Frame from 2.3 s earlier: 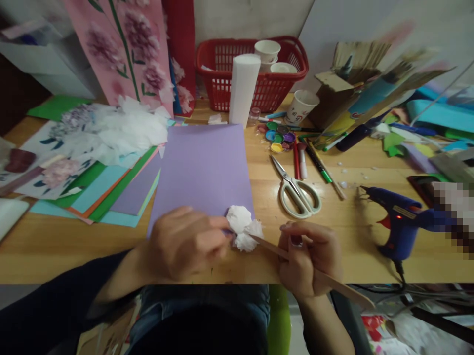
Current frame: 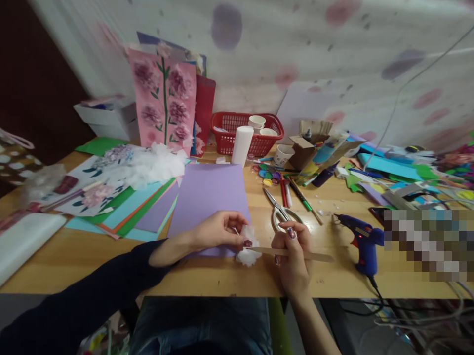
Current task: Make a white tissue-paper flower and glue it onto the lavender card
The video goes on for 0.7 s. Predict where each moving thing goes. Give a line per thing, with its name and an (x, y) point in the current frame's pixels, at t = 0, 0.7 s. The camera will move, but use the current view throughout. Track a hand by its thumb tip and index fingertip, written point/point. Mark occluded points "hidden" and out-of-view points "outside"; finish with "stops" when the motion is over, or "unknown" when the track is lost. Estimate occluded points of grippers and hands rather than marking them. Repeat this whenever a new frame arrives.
white tissue-paper petal: (248, 235) (250, 245)
left hand: (254, 245)/(248, 229) (256, 244)/(253, 246)

